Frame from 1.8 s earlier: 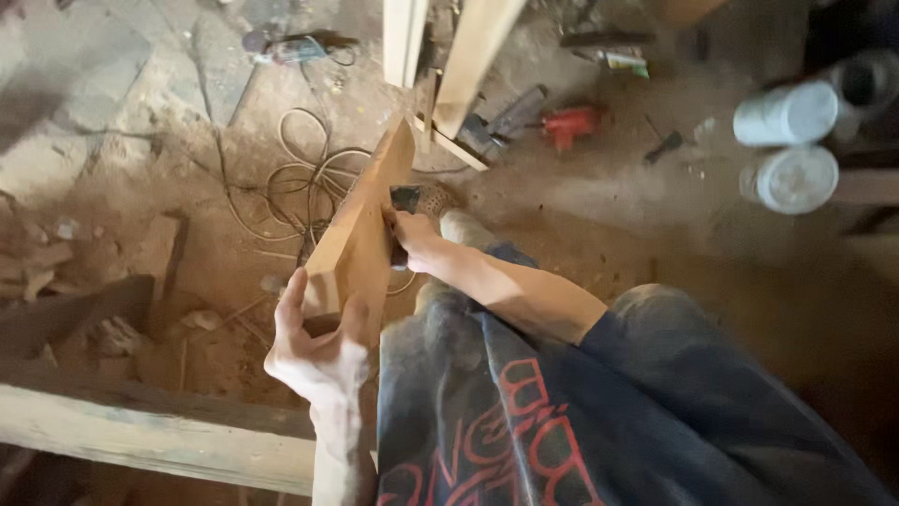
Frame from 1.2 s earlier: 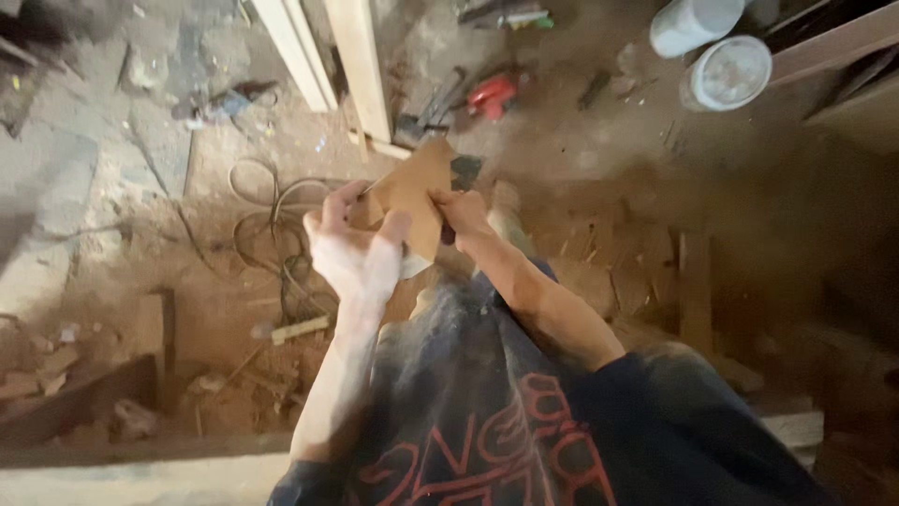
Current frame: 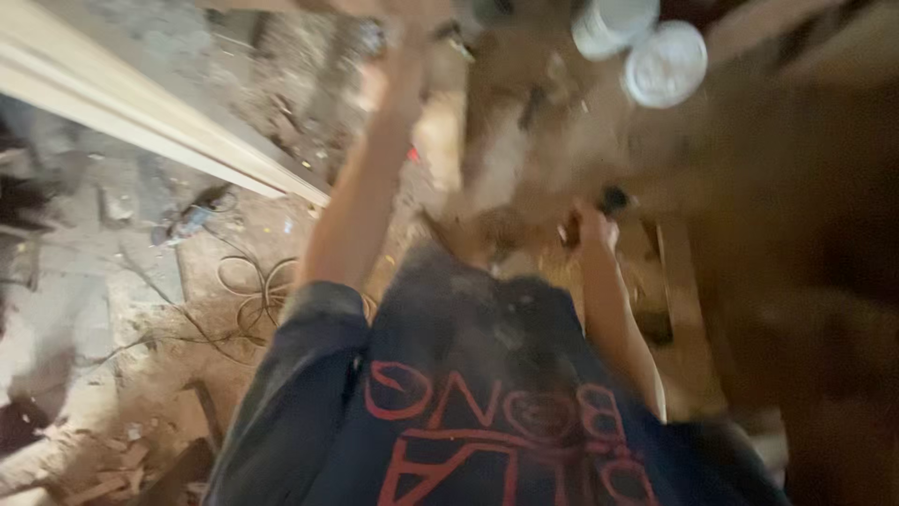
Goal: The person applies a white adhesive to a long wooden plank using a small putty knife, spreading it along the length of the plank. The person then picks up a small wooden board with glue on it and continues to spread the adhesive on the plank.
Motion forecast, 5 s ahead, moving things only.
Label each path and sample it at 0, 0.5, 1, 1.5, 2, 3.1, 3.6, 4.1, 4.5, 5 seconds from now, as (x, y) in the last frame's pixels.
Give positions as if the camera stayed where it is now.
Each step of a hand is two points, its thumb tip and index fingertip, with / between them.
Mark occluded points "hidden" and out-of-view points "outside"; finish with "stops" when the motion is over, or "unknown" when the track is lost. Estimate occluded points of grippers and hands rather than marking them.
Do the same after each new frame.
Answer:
short wooden plank with cut end: (441, 119) (428, 147) (325, 124) (217, 28) (272, 50) (178, 16) outside outside outside (233, 4)
long pale grooved wooden plank: (155, 77) (155, 77) (155, 77) (155, 77) (155, 77) (155, 77) (155, 77) (155, 77) outside outside
small putty knife: (607, 205) (492, 125) (329, 7) outside hidden outside outside outside outside outside
left hand: outside/(372, 20) (388, 85)/(365, 97) (235, 9)/(273, 28) (92, 187)/(183, 135) (462, 328)/(468, 276) (171, 190)/(172, 188) (216, 74)/(204, 66) (194, 19)/(186, 13) outside outside
right hand: (581, 200)/(573, 216) (448, 170)/(467, 144) (294, 83)/(321, 70) outside outside outside outside outside outside outside

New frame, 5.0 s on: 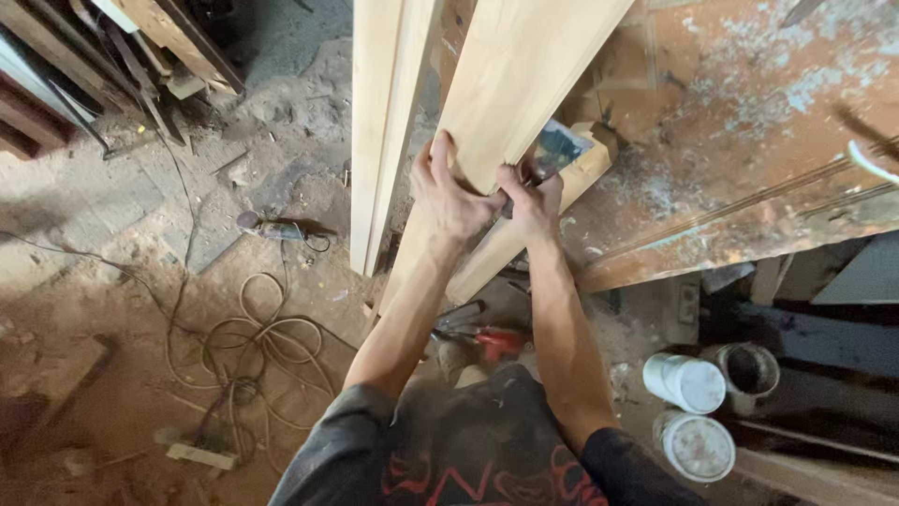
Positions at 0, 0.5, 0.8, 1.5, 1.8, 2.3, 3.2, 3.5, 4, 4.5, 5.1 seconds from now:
long pale grooved wooden plank: (499, 112) (404, 126) (377, 128) (196, 167) outside outside outside outside outside outside outside
small putty knife: (548, 155) (465, 170) (435, 166) (283, 220) (97, 368) outside outside outside outside outside outside
left hand: (498, 180)/(438, 137) (395, 198)/(370, 175) (391, 228)/(336, 230) (274, 314)/(244, 325) outside outside outside outside outside outside outside
right hand: (498, 168)/(502, 154) (425, 190)/(424, 179) (417, 181)/(400, 172) (259, 244)/(252, 223) (75, 400)/(78, 393) outside outside outside outside outside outside

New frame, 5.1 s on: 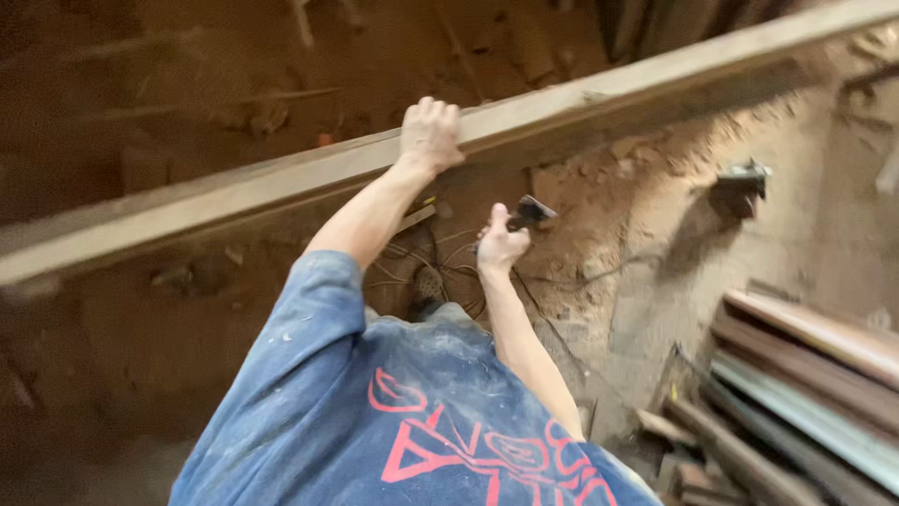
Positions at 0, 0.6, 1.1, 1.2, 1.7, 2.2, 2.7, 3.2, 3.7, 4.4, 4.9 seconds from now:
long pale grooved wooden plank: (478, 129) (440, 124) stops
small putty knife: (527, 214) (369, 199) (163, 312) (128, 321) outside outside outside outside outside outside outside
left hand: (454, 153)/(447, 119) (298, 260)/(276, 250) (133, 348)/(134, 350) (87, 354)/(97, 356) outside outside outside outside outside outside outside
right hand: (501, 205)/(496, 218) (341, 220)/(354, 228) (158, 334)/(175, 320) (123, 339)/(140, 330) outside/(15, 350) outside outside outside outside outside outside

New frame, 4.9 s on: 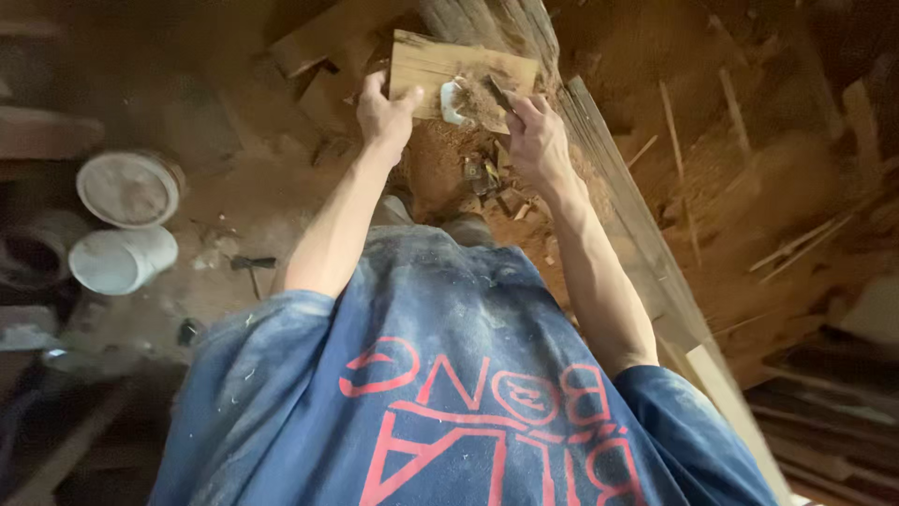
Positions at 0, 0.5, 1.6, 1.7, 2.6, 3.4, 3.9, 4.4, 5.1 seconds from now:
small putty knife: (500, 96) (484, 98) (483, 84) (483, 79) (500, 108) (499, 107) (487, 103) (492, 90) (501, 125)
right hand: (512, 113)/(508, 97) (520, 120)/(487, 105) (508, 102)/(494, 98) (504, 97)/(484, 93) (523, 155)/(502, 111) (510, 157)/(507, 131) (499, 128)/(495, 102) (507, 112)/(503, 91) (525, 162)/(517, 143)

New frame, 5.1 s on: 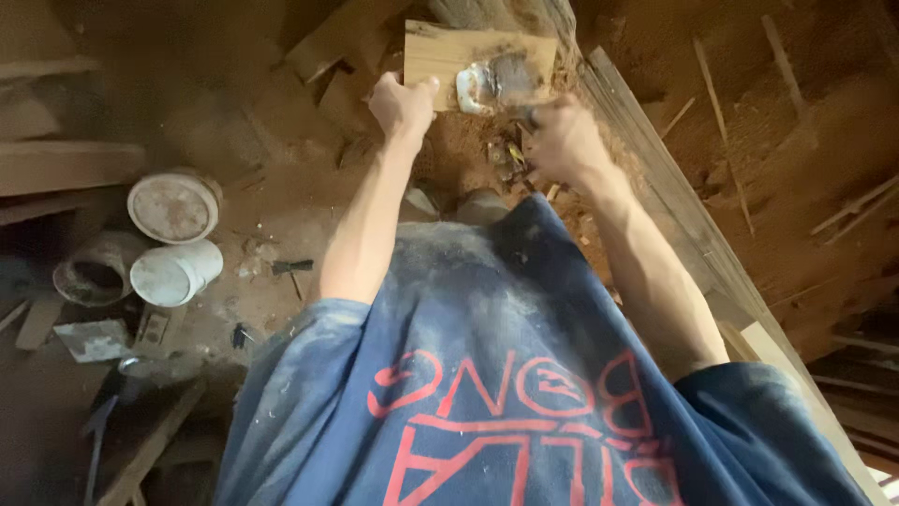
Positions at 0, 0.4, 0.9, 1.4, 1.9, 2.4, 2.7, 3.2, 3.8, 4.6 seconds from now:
small putty knife: (520, 107) (538, 102) (411, 26) outside outside outside outside (406, 5) (440, 12) (559, 42)
small wooden board with white glue: (478, 67) (412, 76) outside outside outside outside outside outside (396, 0) (425, 37)
left hand: (430, 84)/(416, 82) (372, 116)/(362, 114) (264, 41)/(253, 40) outside (234, 1)/outside outside outside outside (340, 14)/(326, 5) (380, 59)/(360, 51)
right hand: (548, 144)/(538, 124) (547, 137)/(555, 102) (403, 65)/(421, 31) outside outside/(430, 1) outside outside/(439, 1) (389, 30)/(411, 35) (454, 49)/(458, 41) (574, 73)/(576, 60)

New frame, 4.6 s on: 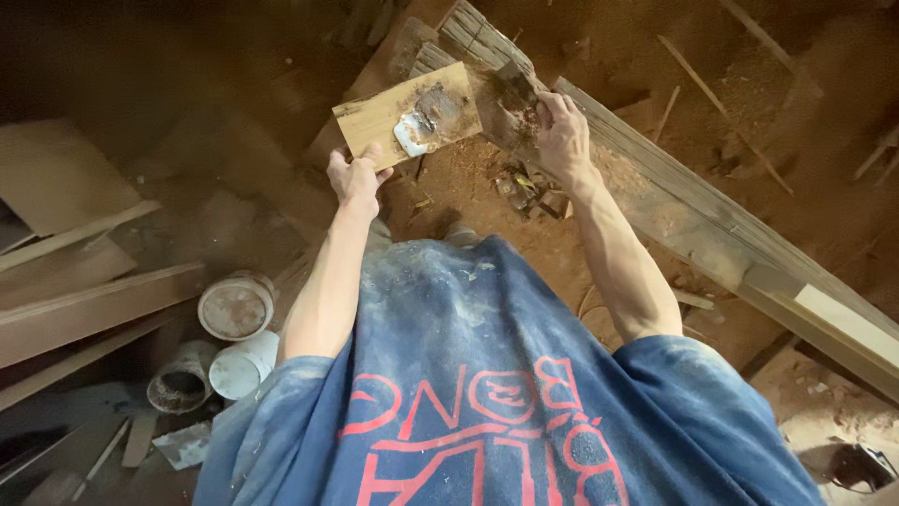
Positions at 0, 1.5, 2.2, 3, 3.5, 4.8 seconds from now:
small putty knife: (520, 87) (540, 118) (493, 124) (458, 112) (472, 133) (467, 110)
small wooden board with white glue: (407, 117) (438, 131) (444, 123) (435, 113) (445, 120) (444, 108)
left hand: (376, 145)/(359, 144) (401, 152)/(383, 147) (408, 141)/(392, 135) (409, 125)/(392, 122) (408, 143)/(391, 143) (408, 121)/(386, 123)
right hand: (542, 107)/(539, 97) (555, 130)/(544, 132) (514, 154)/(508, 132) (490, 126)/(474, 123) (490, 175)/(473, 140) (482, 153)/(468, 109)

